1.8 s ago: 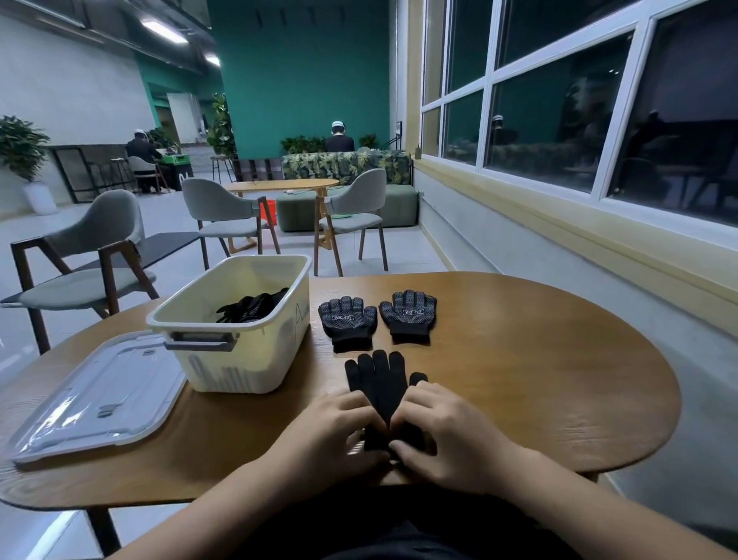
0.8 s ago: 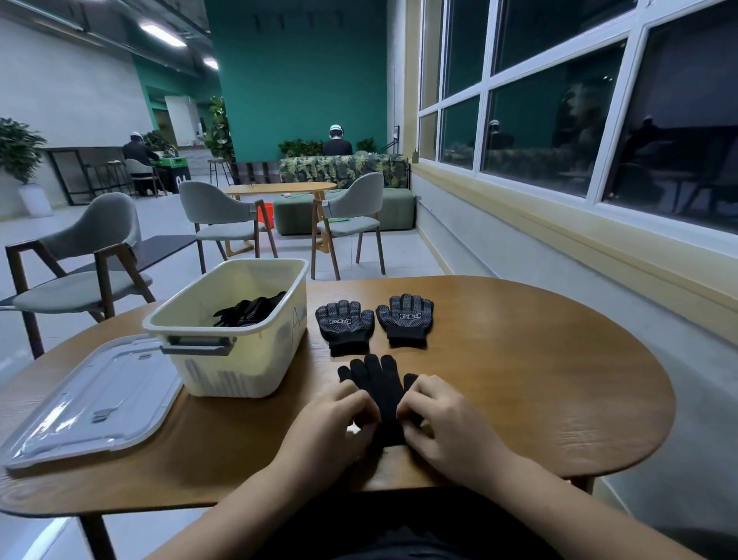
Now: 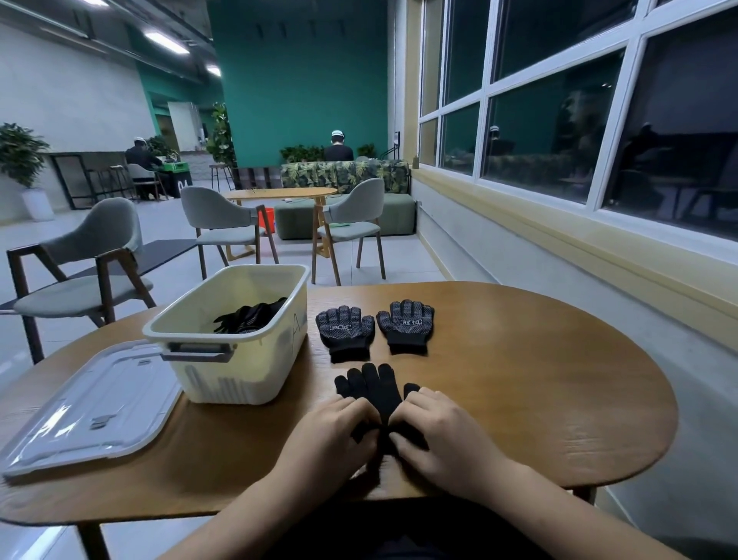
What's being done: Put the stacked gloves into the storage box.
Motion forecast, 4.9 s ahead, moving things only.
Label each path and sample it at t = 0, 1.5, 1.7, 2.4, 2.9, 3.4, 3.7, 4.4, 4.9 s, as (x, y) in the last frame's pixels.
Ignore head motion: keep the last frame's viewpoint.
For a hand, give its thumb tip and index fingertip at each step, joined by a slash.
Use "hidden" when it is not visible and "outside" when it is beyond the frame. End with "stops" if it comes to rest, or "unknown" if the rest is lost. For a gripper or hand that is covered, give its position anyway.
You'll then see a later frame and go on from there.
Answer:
pair of black knit gloves: (381, 405) (377, 410) stops
left hand: (376, 435)/(377, 427) (369, 424)/(368, 422) (369, 420)/(366, 420) (372, 442)/(373, 422) (367, 419)/(363, 417) (372, 434)/(373, 420) (371, 441)/(373, 418) (363, 409)/(369, 407) (364, 424)/(370, 402)
right hand: (393, 437)/(396, 431) (390, 420)/(394, 421) (395, 414)/(399, 420) (389, 437)/(389, 423) (396, 412)/(400, 417) (393, 427)/(391, 424) (390, 433)/(389, 419) (393, 404)/(395, 406) (395, 409)/(397, 411)

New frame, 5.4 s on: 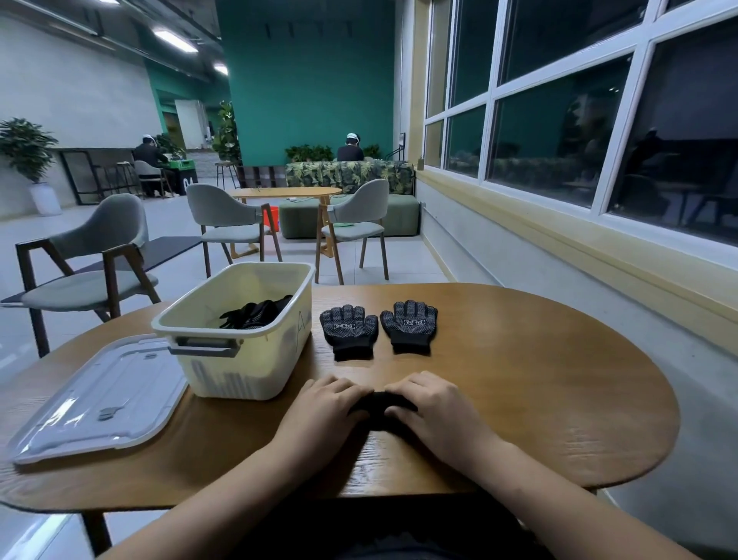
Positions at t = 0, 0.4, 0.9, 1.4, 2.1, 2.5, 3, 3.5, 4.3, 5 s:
pair of black knit gloves: (379, 408) (346, 320) (269, 271) (282, 296) stops
black dotted work glove: (349, 330) (349, 330) (349, 330) (349, 330) (349, 330) (359, 338) (350, 329) (355, 332) (370, 390) (397, 421)
left hand: (369, 406)/(376, 382) (334, 321)/(338, 304) (260, 269)/(257, 259) (262, 276)/(260, 254) (338, 294)/(346, 285) (357, 337)/(363, 328) (356, 341)/(349, 346) (339, 336)/(355, 331) (387, 397)/(388, 393) (408, 437)/(400, 399)
right hand: (390, 410)/(389, 392) (359, 325)/(359, 311) (278, 269)/(285, 260) (292, 264)/(287, 251) (386, 312)/(381, 311) (399, 342)/(402, 332) (409, 332)/(407, 337) stops

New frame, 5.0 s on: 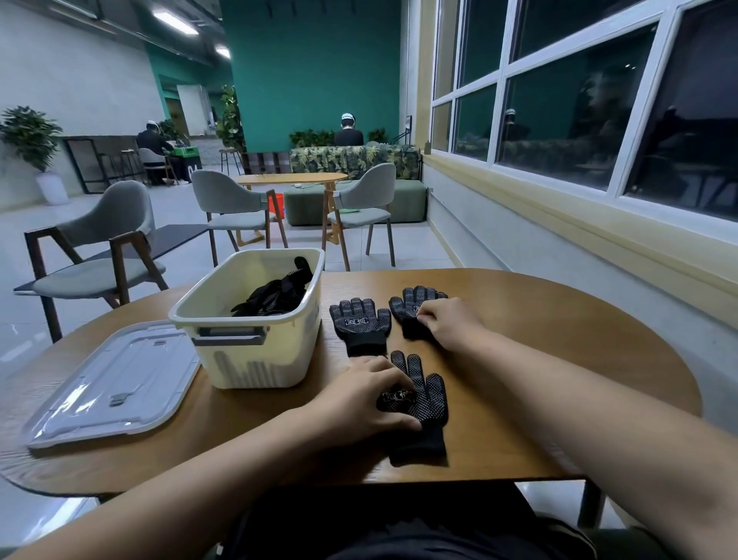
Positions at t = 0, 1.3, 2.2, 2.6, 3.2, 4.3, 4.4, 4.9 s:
black dotted work glove: (416, 312) (363, 326) (402, 347) (405, 373) (414, 396) (417, 403) stops
left hand: (422, 424)/(412, 386) (375, 280)/(379, 287) (401, 378)/(415, 367) (417, 415)/(427, 407) (439, 443)/(446, 438) (426, 456)/(436, 445) stops
right hand: (422, 315)/(419, 319) (393, 270)/(370, 293) (425, 278)/(370, 328) (430, 294)/(394, 325) (425, 303)/(405, 324) (432, 354)/(431, 350) (424, 349)/(427, 346) (420, 354)/(424, 354)

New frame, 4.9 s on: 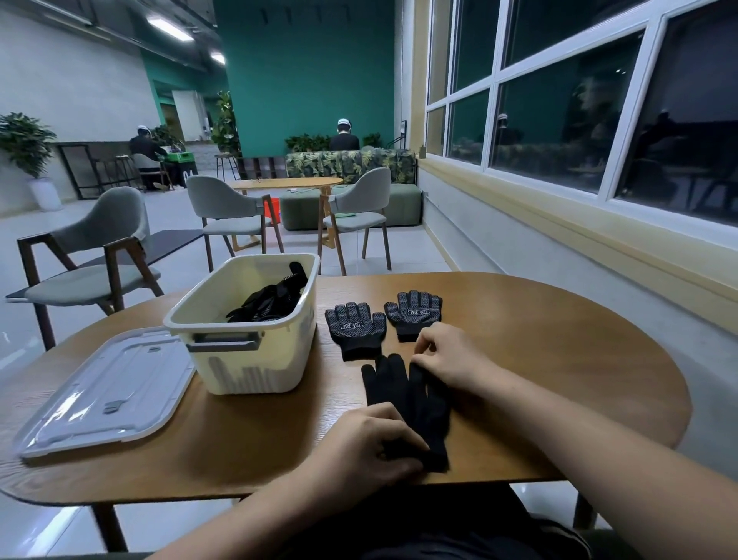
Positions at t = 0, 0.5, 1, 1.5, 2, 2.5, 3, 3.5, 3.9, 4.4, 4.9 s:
black dotted work glove: (413, 417) (401, 407) (406, 405) (414, 410) (412, 406) (407, 405) (406, 403) (413, 397) (412, 402) (405, 401) (402, 405)
black dotted work glove: (409, 406) (396, 399) (397, 397) (402, 400) (401, 398) (398, 398) (397, 397) (398, 398) (398, 401) (395, 400) (393, 404)
left hand: (422, 461)/(431, 445) (401, 445)/(413, 430) (398, 428)/(401, 415) (398, 426)/(401, 420) (395, 442)/(402, 428) (388, 413)/(380, 416) (392, 436)/(391, 418) (387, 416)/(385, 408) (386, 409)/(384, 410) (389, 434)/(392, 416) (384, 410)/(376, 407)
right hand: (415, 358)/(419, 357) (414, 416)/(415, 411) (415, 422)/(412, 419) (425, 424)/(423, 422) (418, 440)/(420, 429) (417, 408)/(426, 415) (415, 427)/(416, 420) (410, 412)/(413, 412) (413, 404)/(422, 409) (405, 428)/(407, 418) (404, 408)/(406, 407)

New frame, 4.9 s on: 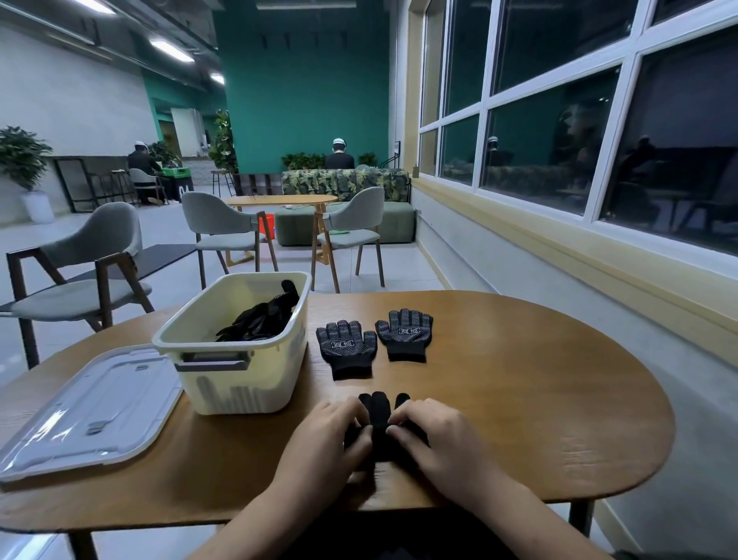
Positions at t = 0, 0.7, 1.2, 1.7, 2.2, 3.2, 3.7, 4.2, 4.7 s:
black dotted work glove: (381, 428) (381, 425) (379, 423) (378, 423) (379, 429) (379, 426) (378, 417) (373, 345) (254, 296)
black dotted work glove: (381, 425) (381, 422) (379, 419) (378, 421) (379, 427) (379, 424) (377, 416) (372, 344) (253, 294)
left hand: (371, 431)/(364, 428) (369, 420)/(359, 424) (381, 439)/(370, 423) (371, 426)/(367, 417) (362, 417)/(358, 420) (366, 421)/(364, 409) (371, 424)/(367, 390) (366, 353)/(361, 331) (248, 304)/(255, 289)
right hand: (391, 429)/(393, 428) (400, 418)/(394, 417) (403, 418)/(391, 419) (387, 426)/(384, 414) (398, 407)/(400, 416) (391, 410)/(393, 405) (390, 421)/(389, 406) (385, 353)/(379, 335) (267, 296)/(271, 285)

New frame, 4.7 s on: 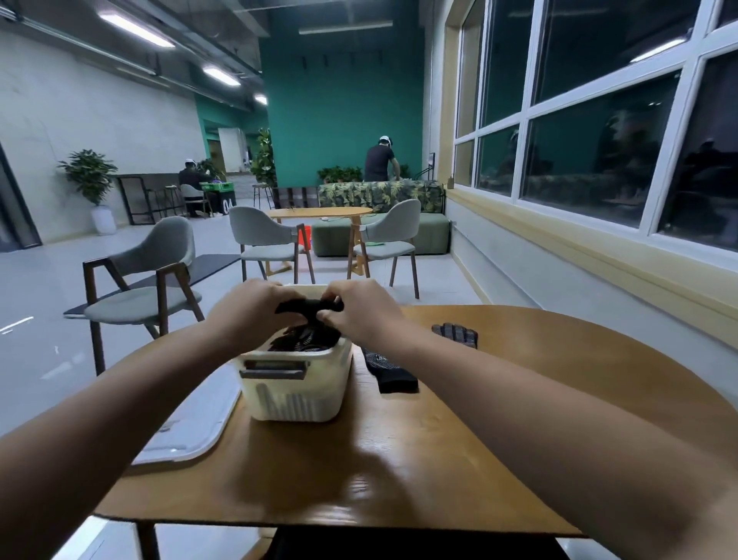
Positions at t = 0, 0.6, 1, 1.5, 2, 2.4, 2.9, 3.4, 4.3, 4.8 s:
black dotted work glove: (309, 308) (310, 337) stops
black dotted work glove: (309, 307) (313, 334) stops
black dotted work glove: (392, 371) (392, 371) (392, 371) (399, 359) (400, 366) (404, 370) (411, 423) (428, 449) (446, 447) (441, 446)
left hand: (303, 317)/(310, 302) (321, 310)/(322, 299) (417, 345)/(419, 336) (397, 381)/(399, 378) (386, 365)/(387, 370) (397, 378)/(396, 383) (405, 411)/(401, 403) (429, 446)/(428, 444) (423, 431)/(426, 430) (412, 349)/(410, 339)
right hand: (321, 309)/(324, 298) (366, 302)/(362, 305) (437, 341)/(434, 341) (449, 367)/(449, 366) (418, 395)/(408, 385) (421, 403)/(425, 406) (417, 399)/(416, 401) (439, 383)/(415, 367) (456, 335)/(457, 344) (454, 285)/(451, 298)

